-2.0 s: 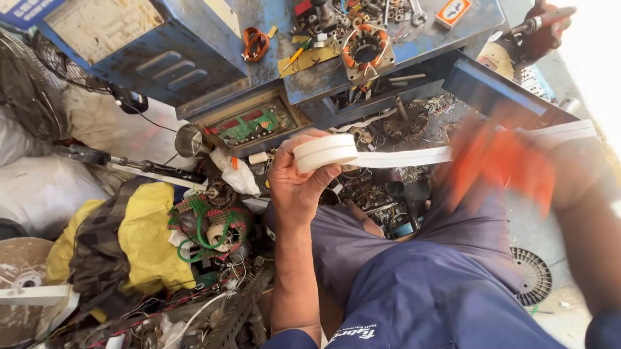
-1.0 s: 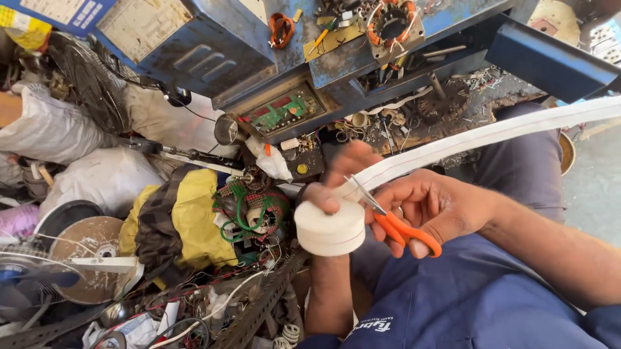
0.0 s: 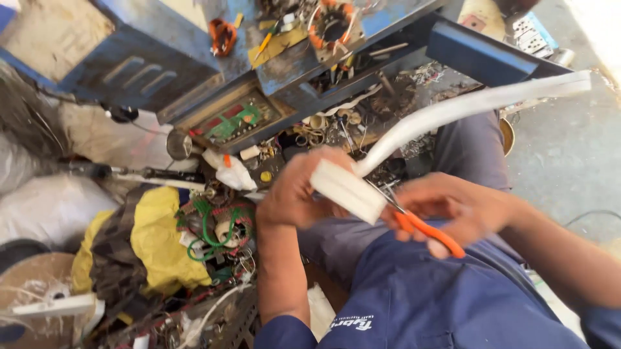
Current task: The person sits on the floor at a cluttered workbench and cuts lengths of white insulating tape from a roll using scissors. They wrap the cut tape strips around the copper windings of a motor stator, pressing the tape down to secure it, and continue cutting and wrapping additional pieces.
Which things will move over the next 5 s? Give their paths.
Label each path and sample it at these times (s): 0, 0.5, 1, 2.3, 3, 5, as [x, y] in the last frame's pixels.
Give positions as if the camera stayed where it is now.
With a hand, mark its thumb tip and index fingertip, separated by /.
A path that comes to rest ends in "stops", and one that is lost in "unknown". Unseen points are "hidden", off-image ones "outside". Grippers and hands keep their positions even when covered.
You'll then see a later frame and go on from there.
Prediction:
roll of white tape: [347, 191] [363, 213] [375, 194] [385, 210] [385, 226] [282, 31]
orange-handled scissors: [415, 223] [407, 216] [416, 208] [399, 196] [398, 208] outside
long white tape strip: [466, 104] [483, 118] [495, 110] [513, 121] [508, 119] hidden
left hand: [346, 211]/[350, 172] [367, 231]/[362, 190] [374, 219]/[368, 181] [380, 237]/[381, 197] [378, 247]/[379, 207] [282, 27]/[251, 14]
right hand: [439, 264]/[393, 228] [414, 242]/[372, 215] [421, 232]/[382, 202] [416, 223]/[381, 196] [415, 229]/[380, 203] unknown

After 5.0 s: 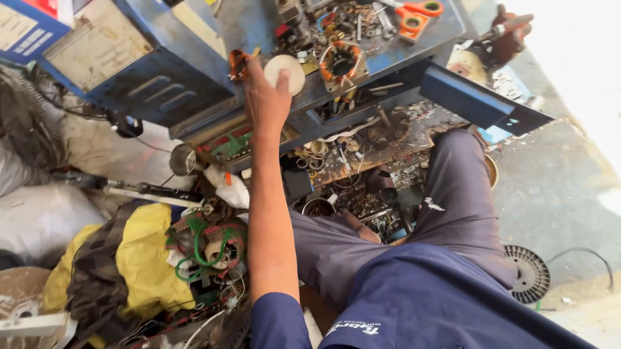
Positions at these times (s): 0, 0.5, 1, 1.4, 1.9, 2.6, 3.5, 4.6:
long white tape strip: hidden [371, 69] [264, 65] [255, 177] [276, 175] [258, 174] [259, 167] [261, 167]
motor stator with copper windings: [343, 64] [343, 64] [343, 64] [343, 64] [343, 64] [343, 64] [339, 63] [323, 61]
left hand: [287, 70]/[262, 57] [288, 100]/[292, 88] [152, 139]/[152, 129] [350, 133]/[338, 104] [352, 157]/[350, 144] [318, 146]/[317, 143] [310, 133]/[311, 132] [316, 107]/[312, 104]

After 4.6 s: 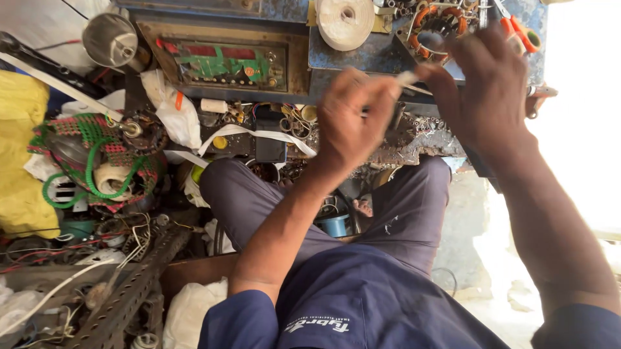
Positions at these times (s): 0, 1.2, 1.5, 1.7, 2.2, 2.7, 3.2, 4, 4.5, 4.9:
long white tape strip: [277, 137] [283, 139] [283, 137] [281, 136] [297, 134] [414, 137] [422, 138] [390, 177] [419, 154] [404, 149]
motor stator with copper windings: [436, 34] [417, 50] [410, 49] [407, 47] [449, 38] stops
left hand: [395, 94]/[394, 87] [399, 78]/[393, 80] [397, 73]/[390, 75] [406, 75]/[398, 73] [407, 103]/[404, 100] [440, 101]/[448, 79] [449, 78]/[458, 67] [432, 26]/[434, 17] [446, 56]/[452, 45] [462, 42]/[466, 35]
right hand: [422, 75]/[439, 69] [446, 50]/[435, 41] [425, 57]/[413, 52] [423, 54]/[410, 51] [458, 66]/[456, 65] [455, 79]/[449, 82] [458, 89]/[468, 70] [436, 89]/[418, 98] [477, 73]/[455, 93] [437, 99]/[445, 92]

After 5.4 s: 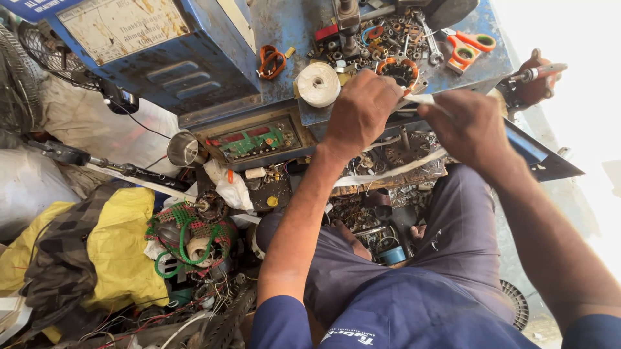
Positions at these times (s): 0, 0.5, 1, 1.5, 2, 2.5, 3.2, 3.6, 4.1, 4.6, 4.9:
long white tape strip: [398, 172] [387, 157] [398, 150] [404, 136] [378, 134] [390, 138] [403, 135] [407, 133] [386, 161] [377, 162] [376, 162]
left hand: [395, 99]/[398, 92] [388, 94]/[386, 89] [381, 96]/[374, 74] [376, 98]/[355, 80] [370, 94]/[361, 72] [376, 104]/[370, 80] [386, 109]/[379, 99] [382, 118]/[382, 112] [390, 85]/[387, 84] [390, 92]/[383, 69] [390, 86]/[380, 64]
right hand: [421, 115]/[436, 111] [408, 124]/[413, 115] [402, 101]/[387, 87] [386, 96]/[385, 100] [396, 97]/[389, 93] [397, 95]/[391, 86] [400, 91]/[397, 79] [399, 69]/[403, 62] [393, 106]/[394, 97] [399, 90]/[407, 87] [402, 92]/[403, 91]

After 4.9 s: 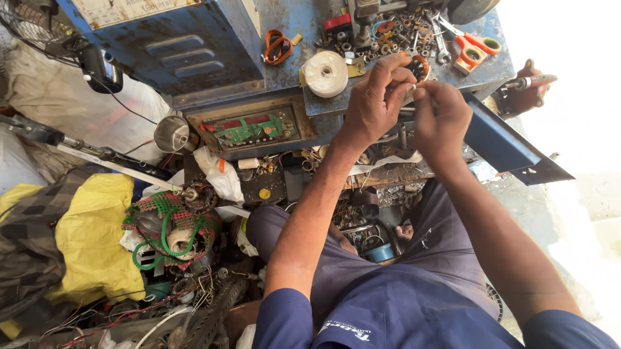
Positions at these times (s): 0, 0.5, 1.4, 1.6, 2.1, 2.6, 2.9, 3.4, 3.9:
long white tape strip: [388, 161] [390, 169] [451, 177] [449, 212] [398, 126] [402, 122] [415, 112] [411, 108] [411, 117]
left hand: [409, 83]/[404, 60] [400, 80]/[400, 54] [371, 143]/[392, 125] [424, 187]/[430, 153] [424, 177]/[420, 153] [422, 163]/[422, 140] [422, 140]/[425, 129] [407, 67]/[409, 67] [413, 80]/[412, 79]
right hand: [420, 91]/[421, 90] [417, 106]/[419, 105] [514, 225]/[493, 182] [459, 216]/[443, 195] [427, 167]/[414, 166] [422, 154]/[424, 149] [430, 136]/[430, 144] [421, 101]/[433, 91] [419, 97]/[428, 92]

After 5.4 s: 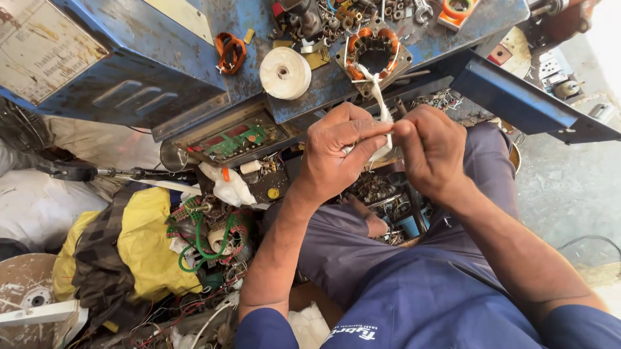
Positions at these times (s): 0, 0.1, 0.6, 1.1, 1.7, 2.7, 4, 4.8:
long white tape strip: [384, 114] [383, 107] [375, 117] [403, 79] [452, 140] [413, 134] [377, 154] [377, 111]
left hand: [383, 137]/[386, 124] [385, 129]/[387, 120] [372, 58]/[367, 59] [345, 50]/[364, 24] [369, 139]/[348, 87] [376, 94]/[365, 65] [322, 160]/[320, 155] [402, 165]/[406, 147]
right hand: [396, 124]/[400, 132] [397, 121]/[398, 132] [383, 82]/[394, 67] [455, 98]/[453, 97] [532, 211]/[539, 202] [460, 198]/[451, 188] [444, 145]/[432, 143] [414, 153]/[404, 148]

